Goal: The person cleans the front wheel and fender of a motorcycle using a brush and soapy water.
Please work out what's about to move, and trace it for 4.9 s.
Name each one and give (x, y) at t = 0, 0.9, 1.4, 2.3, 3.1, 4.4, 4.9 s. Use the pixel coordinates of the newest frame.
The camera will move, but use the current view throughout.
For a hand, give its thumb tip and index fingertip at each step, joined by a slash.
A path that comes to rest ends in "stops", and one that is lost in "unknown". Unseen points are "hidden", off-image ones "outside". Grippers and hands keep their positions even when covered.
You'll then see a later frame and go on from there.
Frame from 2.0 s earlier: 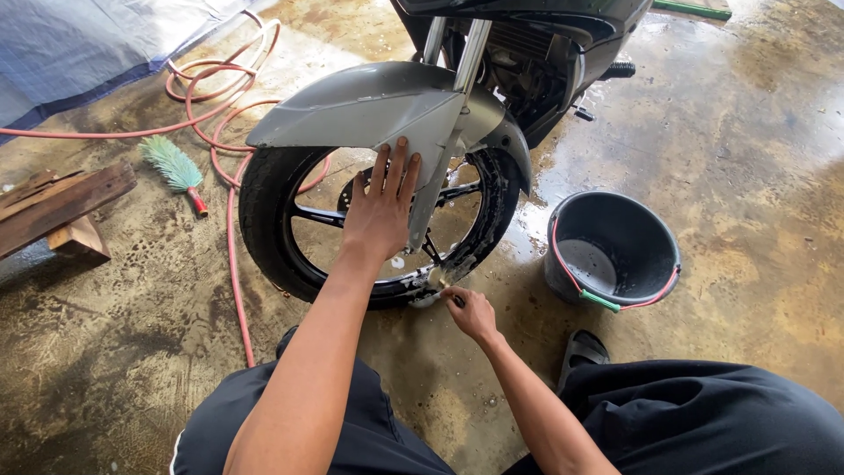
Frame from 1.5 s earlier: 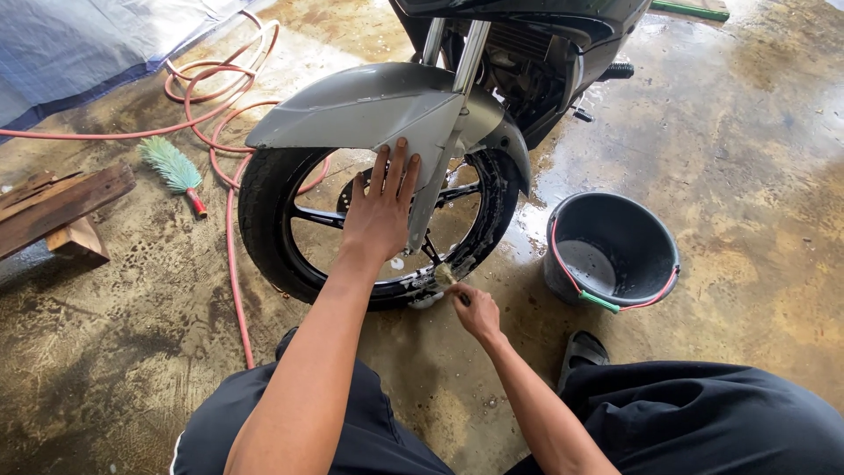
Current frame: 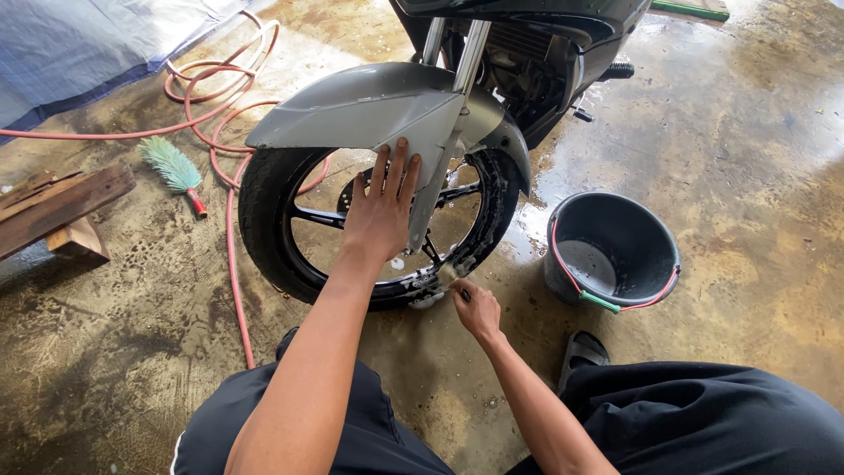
small cleaning brush with pale bristles: (456, 284) (463, 286) (461, 286) (456, 276) (451, 280) (467, 282) (473, 277)
right hand: (453, 294)/(448, 287) (461, 295)/(456, 291) (460, 291)/(455, 285) (454, 290)/(448, 283) (450, 289)/(446, 281) (466, 291)/(460, 287) (472, 283)/(469, 274)

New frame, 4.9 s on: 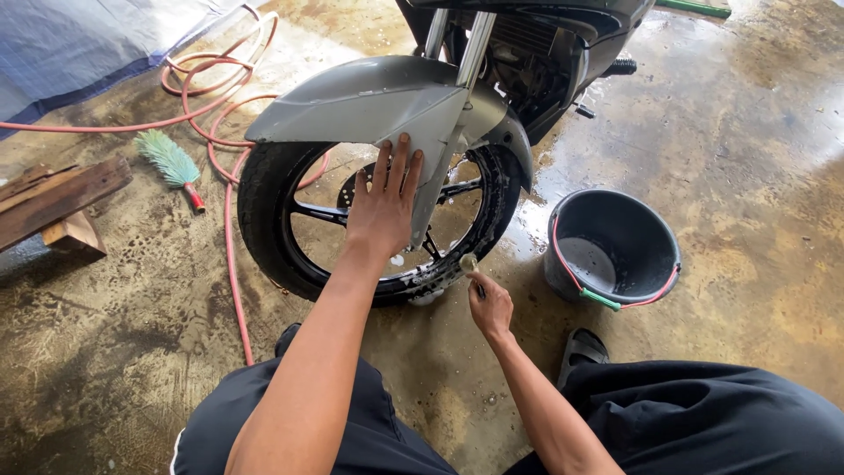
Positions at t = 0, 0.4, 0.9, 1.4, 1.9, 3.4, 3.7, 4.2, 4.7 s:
small cleaning brush with pale bristles: (473, 274) (473, 275) (470, 272) (471, 272) (471, 272) (473, 269) (463, 273) (450, 284) (447, 288)
right hand: (472, 280)/(469, 272) (468, 288)/(465, 280) (463, 285)/(459, 274) (467, 275)/(463, 266) (467, 279)/(461, 270) (471, 273)/(468, 265) (465, 281)/(460, 274) (453, 293)/(447, 288) (448, 296)/(443, 289)

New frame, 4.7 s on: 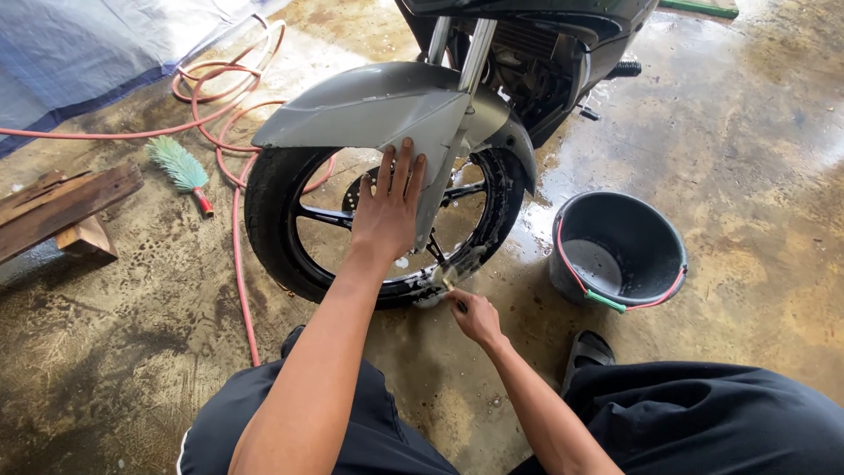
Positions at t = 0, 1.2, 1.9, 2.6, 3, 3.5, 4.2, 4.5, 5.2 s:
small cleaning brush with pale bristles: (451, 292) (455, 286) (465, 278) (474, 271) (478, 263) stops
left hand: (401, 210)/(418, 154) (400, 213)/(419, 153) (398, 215)/(418, 155) (397, 214)/(418, 156) (399, 214)/(417, 156) (397, 214)/(419, 156) (401, 216)/(417, 157) (401, 215)/(418, 158) (417, 213)/(442, 165)
right hand: (452, 300)/(447, 293) (457, 292)/(449, 286) (467, 283)/(459, 280) (473, 276)/(467, 269) (474, 274)/(471, 265) stops

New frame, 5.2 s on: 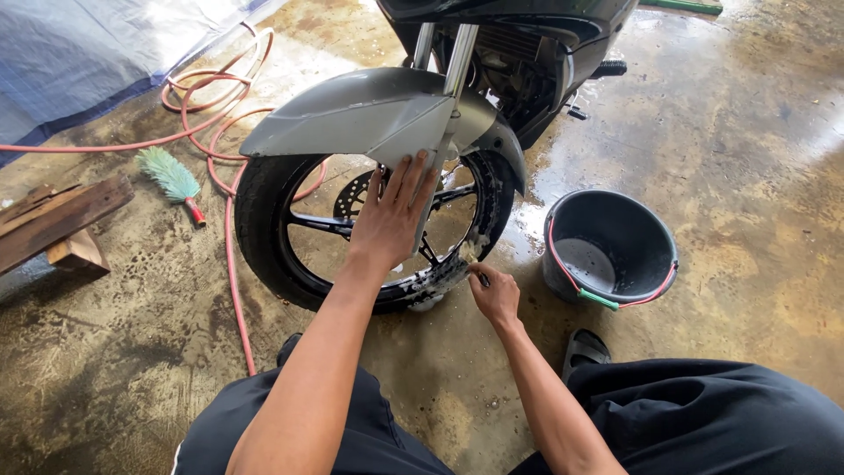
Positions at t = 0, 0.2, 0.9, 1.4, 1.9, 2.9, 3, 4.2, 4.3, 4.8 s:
small cleaning brush with pale bristles: (476, 267) (481, 255) (481, 261) (481, 260) (489, 251) (464, 277) (464, 277) (440, 296) (454, 283) (467, 272)
left hand: (408, 215)/(431, 167) (404, 219)/(435, 174) (404, 222)/(427, 184) stops
right hand: (474, 273)/(470, 264) (482, 265)/(479, 257) (477, 271)/(473, 260) (475, 273)/(472, 263) (483, 261)/(479, 253) (468, 279)/(463, 274) (461, 290)/(457, 283) (445, 309)/(439, 299) (451, 298)/(444, 293) (463, 282)/(460, 277)

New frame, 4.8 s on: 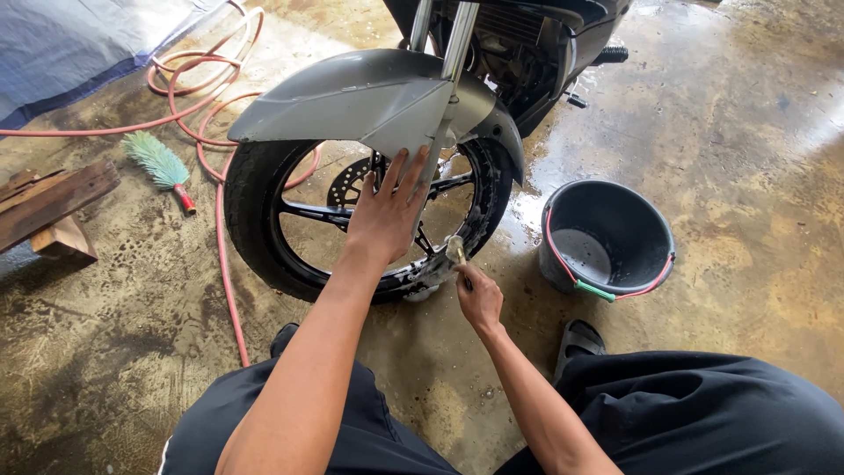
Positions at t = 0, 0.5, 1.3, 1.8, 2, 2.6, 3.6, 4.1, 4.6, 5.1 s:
small cleaning brush with pale bristles: (462, 264) (456, 266) (457, 272) (462, 269) (462, 264) (483, 244) (475, 253) (491, 225) (583, 190) (572, 238)
left hand: (399, 216)/(424, 181) (397, 218)/(423, 181) (401, 214)/(425, 181) (399, 217)/(424, 184) (396, 219)/(422, 184) (397, 220)/(423, 184) (397, 221)/(423, 184) (437, 220)/(465, 178) (496, 228)/(540, 174) (504, 230)/(545, 179)
right hand: (457, 274)/(454, 270) (454, 273)/(451, 267) (458, 280)/(453, 273) (462, 278)/(457, 271) (465, 273)/(460, 265) (479, 255)/(476, 244) (475, 261)/(472, 251) (493, 233)/(488, 226) (585, 188)/(580, 186) (568, 245)/(570, 240)

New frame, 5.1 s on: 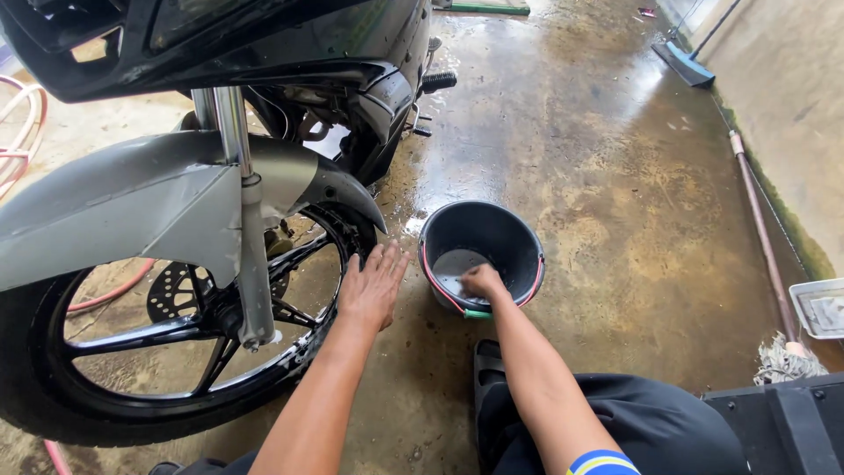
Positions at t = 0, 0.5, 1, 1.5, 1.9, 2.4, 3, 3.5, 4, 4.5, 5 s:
small cleaning brush with pale bristles: (464, 281) (472, 234) (452, 196) (502, 219) (466, 251) (381, 293) (382, 321) (344, 344) stops
left hand: (380, 309)/(406, 249) (354, 313)/(376, 256) (304, 339)/(314, 265) (303, 311)/(321, 254) (281, 365)/(310, 300) (282, 354)/(320, 298) (268, 354)/(293, 294) (248, 351)/(270, 295) (254, 352)/(268, 292) (253, 344)/(266, 288) (258, 340)/(270, 286)
right hand: (462, 288)/(464, 282) (472, 231)/(471, 228) (450, 194)/(447, 192) (518, 219)/(509, 217) (486, 252)/(482, 246) (386, 304)/(378, 295) (381, 335)/(379, 327) (347, 346)/(340, 342) (343, 341)/(336, 338) (343, 349)/(336, 343) (354, 352)/(347, 347)

